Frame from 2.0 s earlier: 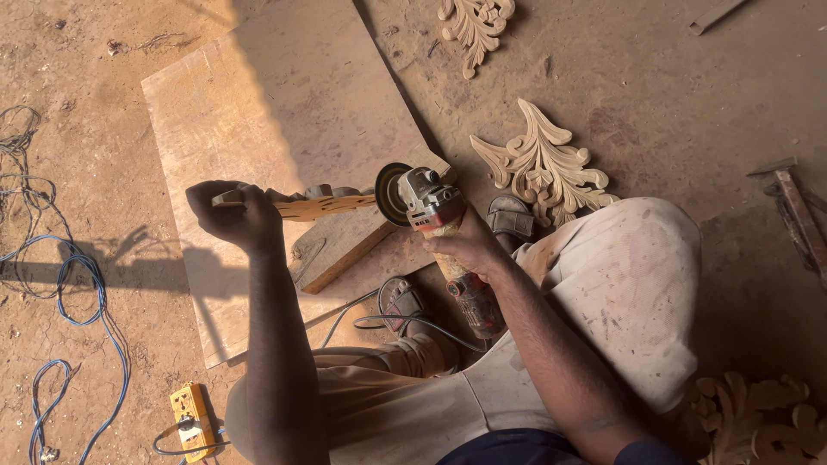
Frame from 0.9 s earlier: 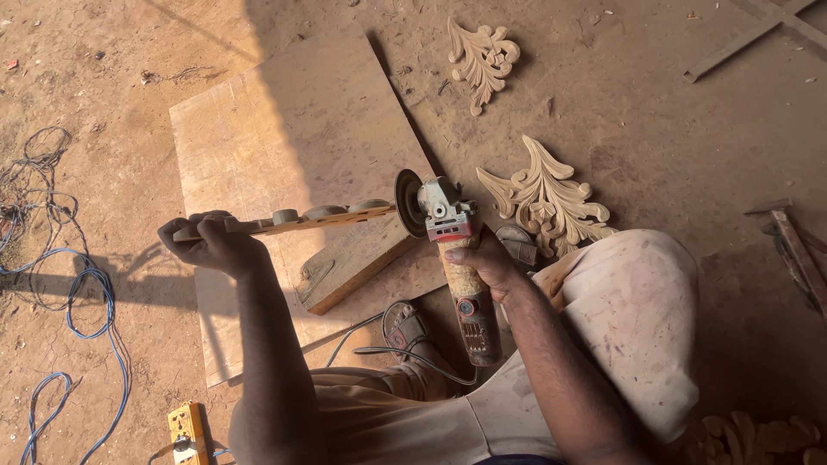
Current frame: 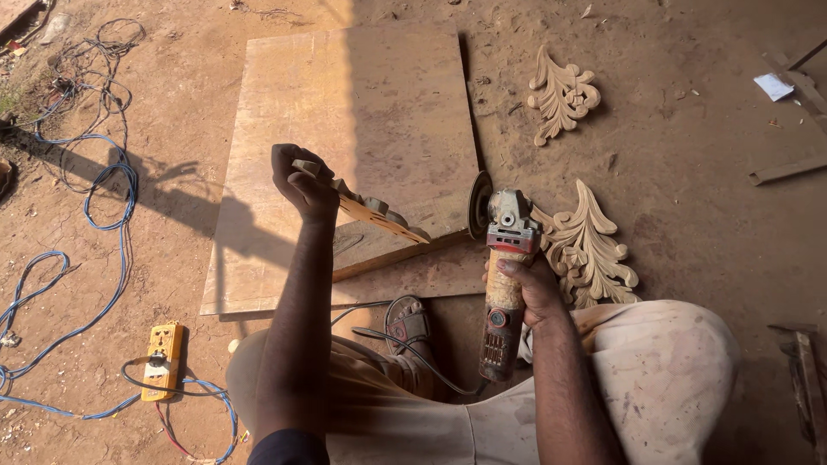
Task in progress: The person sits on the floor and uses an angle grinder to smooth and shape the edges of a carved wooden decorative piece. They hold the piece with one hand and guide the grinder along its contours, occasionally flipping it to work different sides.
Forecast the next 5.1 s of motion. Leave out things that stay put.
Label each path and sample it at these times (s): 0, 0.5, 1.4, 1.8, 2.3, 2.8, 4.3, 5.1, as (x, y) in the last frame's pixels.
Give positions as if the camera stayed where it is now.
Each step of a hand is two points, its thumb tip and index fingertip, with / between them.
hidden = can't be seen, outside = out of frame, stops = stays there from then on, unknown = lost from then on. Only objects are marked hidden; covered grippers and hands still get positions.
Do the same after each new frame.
angle grinder: (507, 271) (510, 274) (531, 270) (540, 255) (515, 272) (521, 274) (518, 275) (502, 283)
carved wooden leaf ornament: (362, 208) (323, 208) (349, 214) (341, 203) (312, 210) (327, 200) (351, 218) (303, 193)
left hand: (292, 179)/(304, 158) (220, 169)/(225, 166) (348, 182)/(307, 134) (330, 157)/(320, 169) (297, 182)/(278, 186) (317, 231)/(303, 224) (351, 252)/(355, 262) (222, 182)/(229, 188)
right hand: (502, 265)/(499, 249) (506, 263)/(504, 248) (529, 253)/(523, 241) (539, 245)/(532, 236) (516, 257)/(513, 247) (524, 252)/(517, 243) (519, 256)/(515, 250) (496, 273)/(497, 263)

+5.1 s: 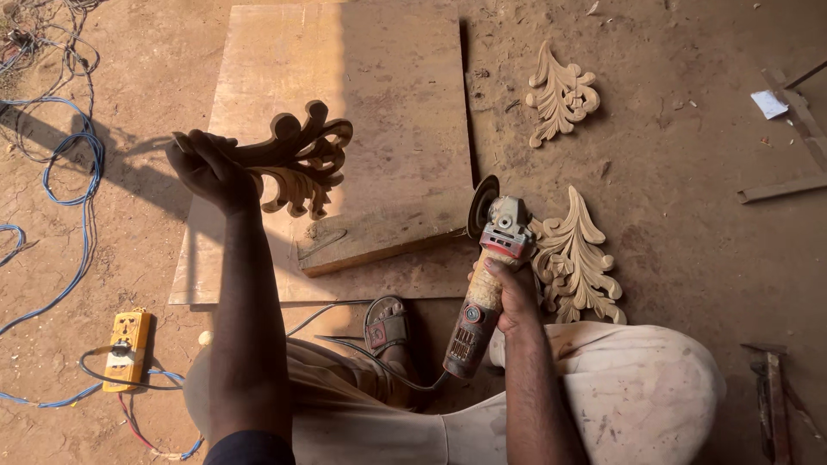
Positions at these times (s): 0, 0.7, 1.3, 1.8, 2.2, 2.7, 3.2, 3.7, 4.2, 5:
angle grinder: (491, 274) (452, 279) (447, 277) (449, 274) (443, 274) (445, 276) (454, 275) (452, 279) (465, 272) (461, 275)
carved wooden leaf ornament: (287, 158) (331, 178) (344, 181) (310, 171) (341, 176) (339, 180) (306, 172) (271, 163) (271, 165) (307, 172)
left hand: (194, 137)/(201, 144) (264, 112)/(267, 141) (288, 120)/(289, 146) (219, 104)/(223, 121) (276, 120)/(283, 145) (270, 121)/(277, 148) (204, 111)/(206, 123) (166, 108)/(167, 114) (132, 127)/(143, 135) (220, 121)/(228, 138)
right hand: (487, 264)/(487, 253) (438, 269)/(438, 245) (430, 272)/(438, 246) (439, 271)/(440, 243) (428, 272)/(454, 243) (431, 273)/(457, 245) (444, 272)/(446, 243) (450, 280)/(448, 238) (467, 269)/(461, 242) (457, 279)/(449, 238)

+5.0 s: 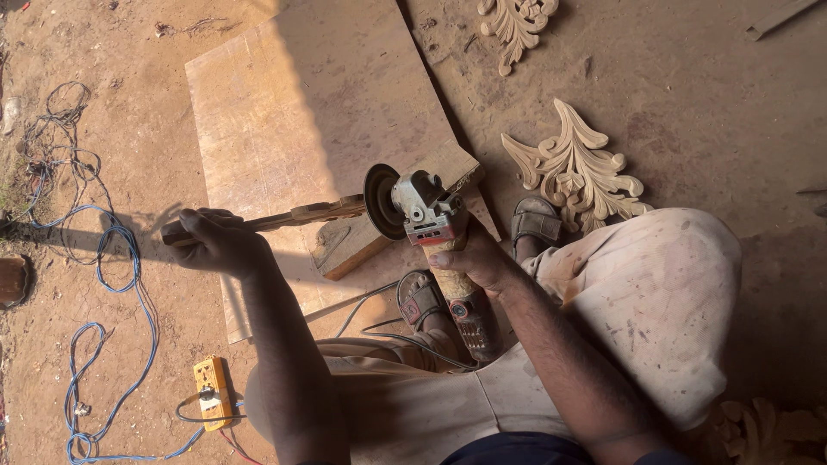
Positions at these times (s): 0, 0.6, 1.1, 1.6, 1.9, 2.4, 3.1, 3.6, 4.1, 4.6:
angle grinder: (442, 256) (445, 254) (451, 250) (456, 246) (456, 245) (461, 241) (465, 235) (439, 243) (472, 226) (477, 216)
carved wooden leaf ornament: (278, 220) (290, 220) (308, 211) (262, 219) (266, 214) (291, 211) (285, 209) (310, 207) (317, 223) (325, 223)
left hand: (184, 212)/(197, 223) (206, 209)/(221, 221) (248, 195)/(262, 217) (336, 187)/(330, 225) (348, 189)/(340, 228) (322, 191)/(324, 223) (172, 216)/(188, 225) (266, 184)/(267, 208) (302, 187)/(287, 199) (387, 254)/(381, 248)
right hand: (436, 262)/(420, 225) (435, 262)/(423, 224) (433, 260)/(433, 216) (439, 251)/(456, 208) (439, 251)/(461, 207) (443, 246)/(458, 205) (451, 235)/(451, 201) (425, 250)/(420, 210) (456, 226)/(460, 191) (464, 214)/(472, 181)

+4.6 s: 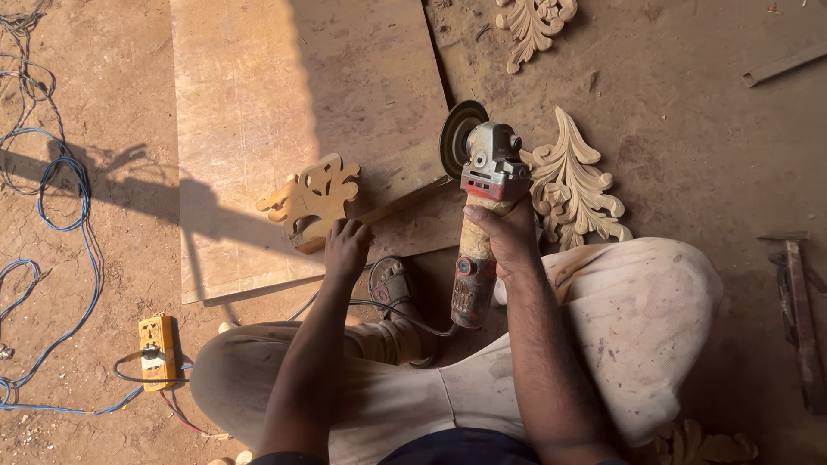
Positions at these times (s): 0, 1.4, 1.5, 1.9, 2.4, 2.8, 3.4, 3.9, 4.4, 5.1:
angle grinder: (482, 217) (451, 225) (443, 229) (438, 224) (442, 225) (446, 227) (460, 227) (465, 222) (461, 226) (474, 229)
carved wooden leaf ornament: (314, 198) (302, 170) (311, 169) (337, 178) (343, 177) (353, 173) (353, 153) (345, 136) (335, 136) (351, 212)
left hand: (375, 239)/(369, 232) (320, 173)/(289, 172) (324, 171)/(295, 172) (361, 179)/(339, 177) (364, 182)/(340, 186) (356, 187)/(335, 192) (338, 182)/(304, 195) (321, 183)/(296, 189) (319, 169)/(308, 179) (359, 223)/(332, 183)
right hand: (470, 213)/(481, 180) (437, 221)/(457, 192) (427, 226)/(458, 192) (423, 232)/(458, 201) (425, 231)/(461, 202) (431, 233)/(458, 200) (450, 231)/(447, 191) (468, 221)/(454, 199) (460, 217)/(447, 201) (473, 213)/(466, 205)

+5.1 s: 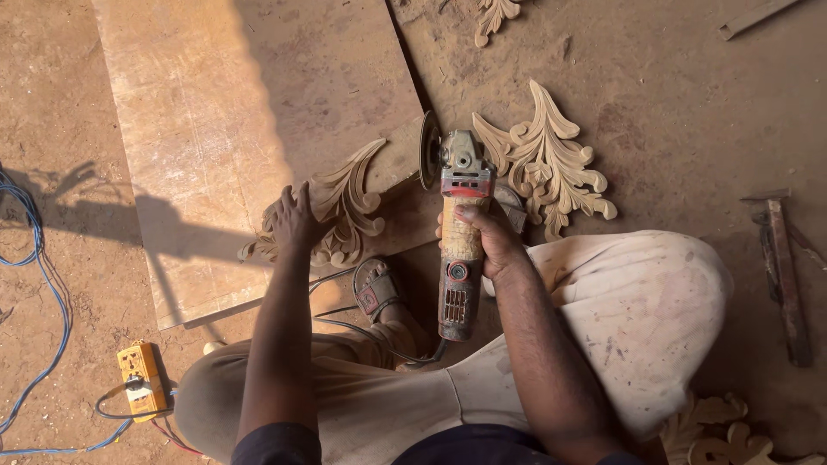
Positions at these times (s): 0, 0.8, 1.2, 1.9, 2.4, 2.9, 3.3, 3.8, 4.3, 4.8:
angle grinder: (463, 226) (461, 216) (458, 222) (463, 216) (441, 224) (443, 232) (446, 233) (434, 218) (437, 232) (439, 221)
carved wooden leaf ornament: (329, 213) (322, 206) (330, 211) (324, 198) (309, 178) (321, 181) (316, 183) (329, 189) stops
left hand: (340, 224)/(305, 185) (326, 216)/(274, 207) (328, 221)/(305, 228) (321, 188)/(312, 192) (306, 191)/(302, 173) (303, 203)/(303, 184) (309, 205)/(311, 188) (326, 206)/(325, 192) (314, 206)/(317, 191) (318, 200)/(315, 190)
right hand: (461, 212)/(451, 201) (456, 203)/(451, 195) (453, 207)/(448, 197) (459, 203)/(458, 191) (422, 228)/(438, 188) (436, 228)/(428, 195) (433, 231)/(426, 196) (416, 235)/(447, 192) (421, 234)/(431, 188) (424, 232)/(457, 188)

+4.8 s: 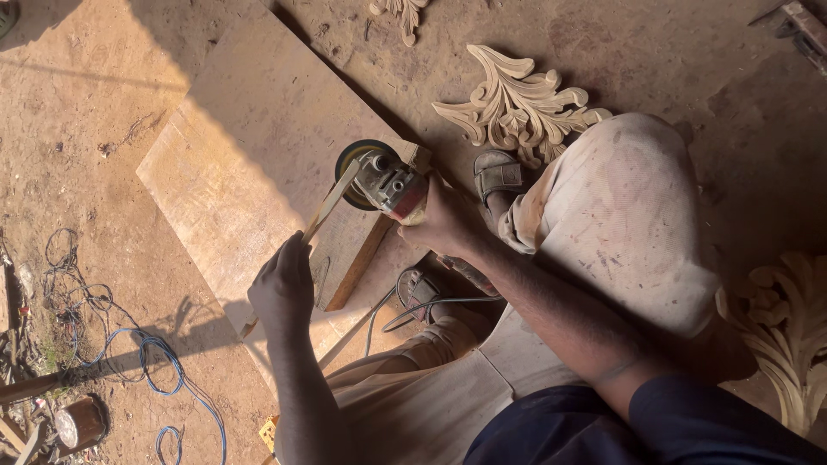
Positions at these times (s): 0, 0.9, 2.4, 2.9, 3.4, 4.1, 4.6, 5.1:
angle grinder: (417, 216) (425, 199) (426, 206) (422, 214) (443, 196) (442, 185) stops
carved wooden leaf ornament: (313, 229) (304, 225) (320, 237) (303, 237) (314, 247) (283, 231) (239, 251) (222, 271)
left hand: (305, 243)/(300, 237) (290, 247)/(287, 240) (311, 259)/(311, 247) (289, 262)/(284, 251) (277, 259)/(284, 251) (235, 253)/(251, 248) (200, 295)/(209, 274) (198, 316)/(205, 291)
right hand: (407, 231)/(421, 180) (416, 217)/(443, 169) (418, 220)/(433, 171) (406, 221)/(395, 187) (426, 198)/(416, 172) (425, 184)/(425, 155) stops

